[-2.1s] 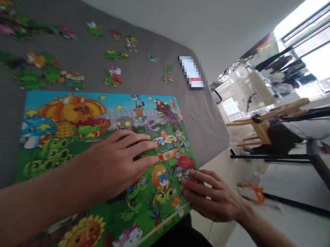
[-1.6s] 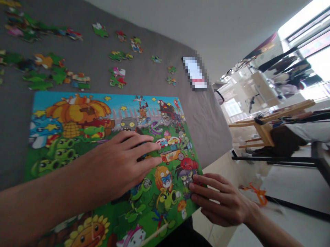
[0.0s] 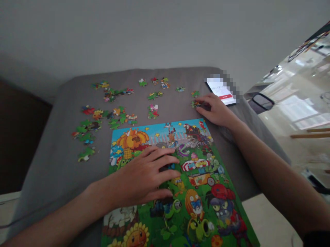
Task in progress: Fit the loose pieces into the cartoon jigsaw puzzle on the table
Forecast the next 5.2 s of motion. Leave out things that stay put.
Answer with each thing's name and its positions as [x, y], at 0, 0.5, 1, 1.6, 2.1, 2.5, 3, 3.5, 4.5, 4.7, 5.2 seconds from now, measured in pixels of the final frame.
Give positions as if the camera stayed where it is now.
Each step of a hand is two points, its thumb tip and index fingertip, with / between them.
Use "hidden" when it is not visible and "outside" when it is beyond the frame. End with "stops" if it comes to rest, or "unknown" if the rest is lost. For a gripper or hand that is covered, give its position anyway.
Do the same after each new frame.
left hand: [174, 195]/[180, 177] [176, 200]/[176, 184] [179, 204]/[173, 181] [181, 204]/[177, 182] [182, 203]/[178, 184] [182, 201]/[180, 183] [187, 201]/[180, 186] [186, 206]/[187, 185] [156, 145]/[162, 134] [146, 132]/[151, 125] [141, 131]/[148, 126]
right hand: [197, 109]/[193, 102] [196, 109]/[192, 103] [196, 109]/[191, 104] [197, 110]/[192, 103] [197, 110]/[192, 103] [197, 110]/[193, 103] [197, 110]/[193, 103] [197, 110]/[192, 103] [190, 96]/[186, 93] [169, 86]/[166, 77] [166, 90]/[162, 84]

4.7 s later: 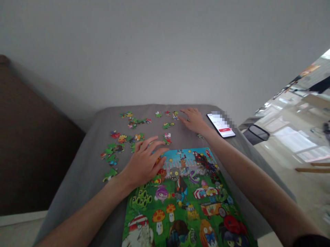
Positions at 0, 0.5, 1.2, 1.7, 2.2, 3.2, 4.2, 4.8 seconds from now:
orange, blue and white jigsaw piece: [175, 116] [175, 118] [231, 205] [211, 233] [209, 228] [210, 233] [213, 236] [213, 235]
left hand: [165, 156]/[169, 150] [162, 156]/[166, 151] [180, 187]/[184, 178] outside/[207, 224] [192, 246]/[207, 222] outside/[213, 244] outside/[215, 241] outside/[214, 241]
right hand: [181, 118]/[179, 111] [177, 120]/[174, 116] [232, 206]/[227, 201] outside [212, 229]/[208, 212] outside/[212, 229] outside/[213, 231] outside/[216, 239]

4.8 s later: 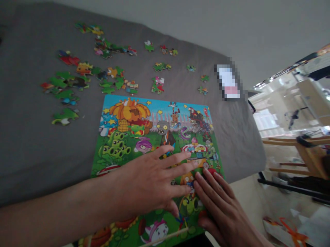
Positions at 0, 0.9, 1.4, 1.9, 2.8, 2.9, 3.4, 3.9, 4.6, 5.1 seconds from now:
green and white jigsaw piece: [65, 117] [65, 117] [65, 117] [73, 116] [178, 142] [182, 135] [197, 104] [194, 103] [202, 203] [197, 200]
left hand: [179, 212]/[191, 188] [174, 173]/[175, 160] [147, 133]/[148, 129] [67, 129]/[61, 115] [187, 136]/[178, 143] [189, 138]/[182, 143] [145, 104]/[148, 102] [161, 146]/[173, 126] [161, 140]/[172, 126] [161, 139]/[172, 125]

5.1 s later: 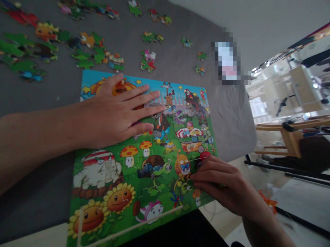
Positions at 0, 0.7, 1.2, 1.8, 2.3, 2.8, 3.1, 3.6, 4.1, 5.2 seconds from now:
left hand: [152, 123]/[164, 108] [151, 123]/[165, 109] [152, 125]/[166, 109] [152, 124]/[163, 109] [152, 124]/[163, 109] [152, 124]/[163, 109] [152, 123]/[164, 109] [152, 125]/[163, 110] [152, 127]/[163, 111] [155, 177]/[154, 177]
right hand: [196, 186]/[190, 182] [209, 181]/[200, 179] [202, 181]/[193, 177] [203, 196]/[191, 182] [202, 201]/[191, 179] [204, 193]/[192, 182] [205, 193]/[192, 182] [209, 191]/[195, 184] [188, 162]/[179, 154] [171, 166]/[172, 156]

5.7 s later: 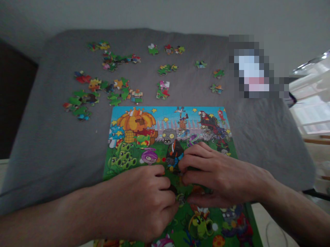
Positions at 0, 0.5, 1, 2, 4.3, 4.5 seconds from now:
left hand: [169, 213]/[168, 211] [171, 213]/[170, 210] [174, 215]/[175, 212] [172, 229]/[173, 207] unknown
right hand: [187, 200]/[187, 188] [188, 200]/[188, 188] [187, 198]/[188, 188] [188, 199]/[186, 187] [185, 214]/[180, 201] [185, 215]/[177, 200]

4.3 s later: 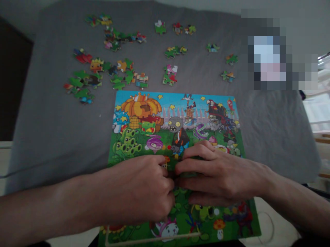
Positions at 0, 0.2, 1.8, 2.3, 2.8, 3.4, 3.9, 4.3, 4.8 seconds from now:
right hand: [188, 198]/[183, 187] [188, 199]/[181, 186] [186, 200]/[181, 187] [184, 199]/[182, 188] [183, 200]/[183, 188] [183, 200]/[183, 188] [186, 202]/[182, 188] [205, 149]/[189, 152] [190, 160]/[184, 162]

